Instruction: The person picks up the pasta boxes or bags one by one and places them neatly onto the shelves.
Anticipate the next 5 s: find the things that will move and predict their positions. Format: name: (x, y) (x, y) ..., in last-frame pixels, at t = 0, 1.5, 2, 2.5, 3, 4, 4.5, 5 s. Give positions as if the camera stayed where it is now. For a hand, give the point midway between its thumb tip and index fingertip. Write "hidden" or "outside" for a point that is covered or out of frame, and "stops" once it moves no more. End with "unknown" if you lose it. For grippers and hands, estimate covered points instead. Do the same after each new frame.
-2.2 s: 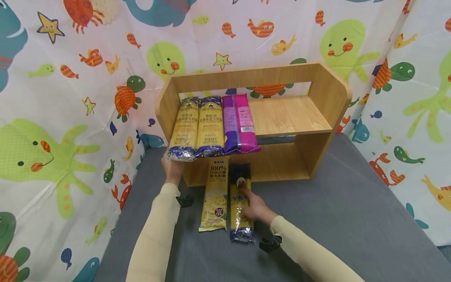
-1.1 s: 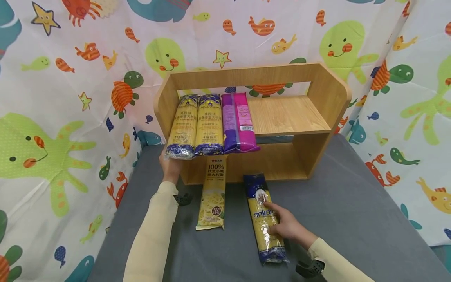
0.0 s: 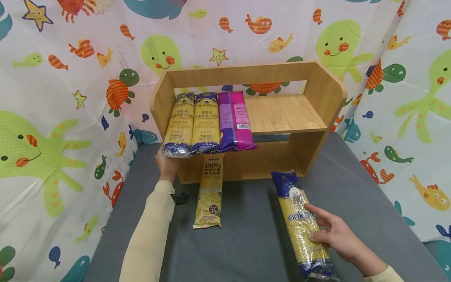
blue and yellow Ankara pasta bag: (302, 224) (274, 134) (265, 120) stops
right hand: (304, 217) (279, 129) (270, 115) (266, 111) (265, 112) (275, 117) (304, 138) (289, 167)

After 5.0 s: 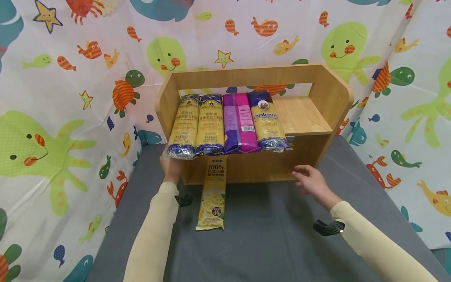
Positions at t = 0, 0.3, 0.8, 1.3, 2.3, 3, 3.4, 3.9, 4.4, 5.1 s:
pale yellow 100% durum pasta bag: (214, 191) (214, 191) (214, 191) (214, 191) (217, 199) (257, 210) (284, 218) (301, 227) (318, 230) (346, 219)
right hand: (294, 170) (274, 183) (236, 193) (219, 192) (220, 200) (261, 211) (287, 220) (304, 225) (321, 225) (354, 215)

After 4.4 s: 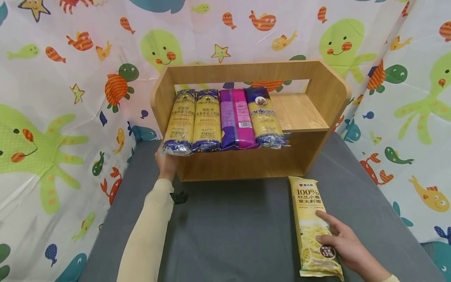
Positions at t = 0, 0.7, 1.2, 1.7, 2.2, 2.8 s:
pale yellow 100% durum pasta bag: (314, 226) (342, 215) (353, 191) (324, 150) (305, 128) (296, 116)
right hand: (316, 221) (350, 211) (361, 185) (329, 143) (307, 123) (304, 108)

